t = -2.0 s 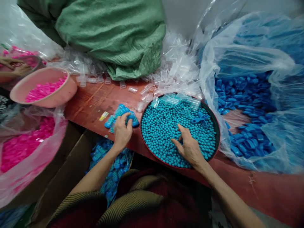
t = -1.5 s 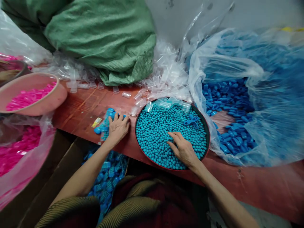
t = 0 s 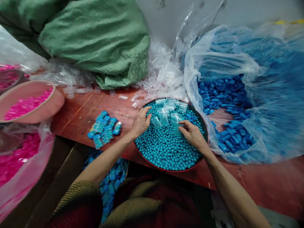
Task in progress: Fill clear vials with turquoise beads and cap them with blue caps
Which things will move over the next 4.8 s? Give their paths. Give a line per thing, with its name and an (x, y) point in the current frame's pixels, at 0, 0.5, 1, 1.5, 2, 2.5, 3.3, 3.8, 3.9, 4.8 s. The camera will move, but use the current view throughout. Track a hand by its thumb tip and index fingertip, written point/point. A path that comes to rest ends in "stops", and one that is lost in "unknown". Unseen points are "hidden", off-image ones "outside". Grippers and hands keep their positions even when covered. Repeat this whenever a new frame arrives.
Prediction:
clear plastic vial: hidden hidden (170, 125) (170, 125) (167, 134) hidden hidden (168, 136) (168, 136) hidden
left hand: (151, 114)/(152, 107) (159, 130)/(162, 125) (162, 129)/(166, 125) (166, 131)/(166, 125) (171, 139)/(169, 131) (164, 140)/(167, 131) (164, 142)/(167, 135) (167, 145)/(170, 127) (166, 144)/(169, 130) (165, 144)/(169, 131)
right hand: (178, 127)/(176, 124) (177, 131)/(174, 127) (182, 133)/(179, 127) (179, 130)/(182, 128) (171, 140)/(168, 141) (168, 129)/(165, 126) (175, 126)/(173, 122) (174, 132)/(169, 123) (174, 130)/(169, 123) (177, 124)/(175, 116)

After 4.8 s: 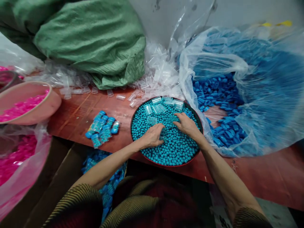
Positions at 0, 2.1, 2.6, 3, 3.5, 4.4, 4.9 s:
clear plastic vial: hidden hidden (156, 132) (159, 129) (161, 127) (161, 130) (160, 132)
left hand: (162, 141)/(166, 129) (164, 139)/(168, 126) (155, 139)/(156, 122) (160, 136)/(159, 121) (168, 135)/(164, 117) (170, 137)/(165, 119) (163, 136)/(160, 128)
right hand: (173, 122)/(172, 114) (167, 125)/(164, 119) (174, 116)/(172, 115) (172, 109)/(166, 115) (168, 113)/(163, 116) (159, 115)/(157, 112) (173, 127)/(171, 124)

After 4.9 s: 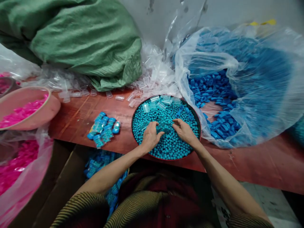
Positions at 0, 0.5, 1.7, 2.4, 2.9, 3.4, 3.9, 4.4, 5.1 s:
clear plastic vial: (161, 129) (159, 129) (161, 132) (165, 134) (167, 137) (166, 137) (168, 141) (167, 140) (166, 138)
blue plastic cap: hidden hidden (177, 123) (167, 132) (170, 136) (168, 134) (169, 138) (169, 138) (167, 136)
left hand: (163, 133)/(160, 125) (163, 132)/(161, 130) (165, 134)/(165, 129) (167, 136)/(170, 127) (169, 140)/(173, 132) (168, 139)/(170, 128) (170, 144)/(172, 134) (171, 143)/(170, 135) (171, 142)/(170, 133)
right hand: (172, 124)/(170, 121) (177, 113)/(178, 111) (178, 125)/(179, 124) (168, 133)/(174, 139) (172, 138)/(178, 145) (169, 136)/(171, 135) (170, 141)/(172, 141) (174, 141)/(170, 139) (174, 137)/(172, 128)

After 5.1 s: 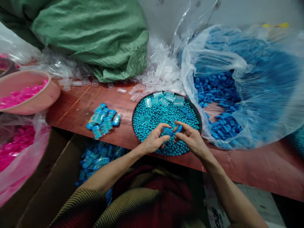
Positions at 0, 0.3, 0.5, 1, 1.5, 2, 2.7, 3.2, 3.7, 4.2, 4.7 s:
clear plastic vial: (166, 134) (167, 137) (166, 137) (168, 132) (166, 136) (158, 134) (123, 123) stops
clear plastic vial: hidden hidden hidden hidden hidden hidden (158, 120) (162, 122) (162, 122) (165, 125) (166, 126)
blue plastic cap: (168, 131) (168, 135) (167, 135) (169, 130) (166, 132) (158, 130) (125, 119) stops
blue plastic cap: (179, 129) (179, 133) (178, 134) hidden hidden hidden hidden hidden hidden (168, 123) (168, 123)
left hand: (172, 137)/(171, 129) (171, 140)/(172, 133) (169, 139)/(171, 134) (169, 138)/(170, 125) (168, 136)/(169, 129) (159, 133)/(160, 126) (154, 124)/(155, 119) (164, 126)/(164, 123) (163, 124)/(163, 123) (166, 128)/(167, 120) (169, 131)/(168, 117)
right hand: (175, 133)/(174, 124) (171, 137)/(173, 135) (169, 137)/(171, 135) (171, 131)/(170, 126) (158, 143)/(166, 128) (155, 141)/(159, 126) (183, 123)/(177, 120) (176, 121)/(176, 118) (172, 123)/(169, 119) (170, 124)/(168, 123) (171, 124)/(169, 125)

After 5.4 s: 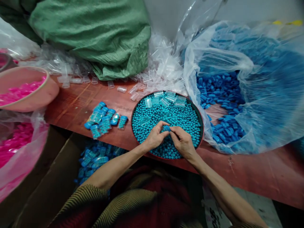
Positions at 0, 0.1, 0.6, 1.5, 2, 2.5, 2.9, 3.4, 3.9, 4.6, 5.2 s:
clear plastic vial: (165, 131) (164, 131) (166, 131) (156, 128) (134, 123) (114, 118) stops
blue plastic cap: (166, 129) (165, 128) (167, 128) (157, 125) (132, 118) (111, 113) stops
handful of blue caps: hidden hidden hidden hidden hidden hidden (206, 105) (196, 108) (181, 115) stops
blue plastic cap: hidden hidden hidden hidden hidden hidden hidden hidden hidden (175, 126) (169, 122)
left hand: (169, 132)/(168, 126) (168, 131)/(167, 127) (168, 133)/(170, 121) (156, 129)/(157, 122) (125, 117)/(122, 110) (163, 123)/(164, 117) (164, 124)/(165, 118) (164, 125)/(165, 121) (164, 123)/(165, 120) (163, 127)/(164, 126) (164, 126)/(164, 124)
right hand: (170, 133)/(166, 130) (171, 134)/(167, 130) (164, 138)/(166, 123) (160, 140)/(165, 123) (213, 134)/(217, 125) (203, 113)/(202, 108) (199, 106)/(200, 104) (193, 110)/(190, 106) (186, 116)/(185, 113) (177, 130)/(170, 126) (170, 126)/(166, 122)

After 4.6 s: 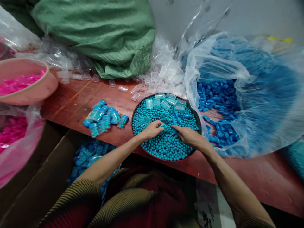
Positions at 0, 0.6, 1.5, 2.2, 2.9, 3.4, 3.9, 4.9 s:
clear plastic vial: (165, 127) (164, 127) (167, 131) (168, 132) (165, 133) (166, 134) (166, 133) (166, 136)
blue plastic cap: (174, 129) (168, 124) (168, 126) (170, 129) (168, 131) (169, 132) (171, 130) (169, 133)
left hand: (163, 128)/(164, 127) (164, 128)/(164, 126) (165, 131)/(168, 122) (169, 133)/(172, 124) (167, 137)/(169, 125) (169, 140)/(170, 126) (169, 139)/(168, 126) (171, 142)/(170, 128)
right hand: (177, 132)/(169, 128) (170, 128)/(166, 124) (171, 129)/(168, 133) (172, 131)/(175, 141) (170, 133)/(171, 144) (170, 136)/(168, 139) (173, 132)/(168, 129) (173, 136)/(169, 133)

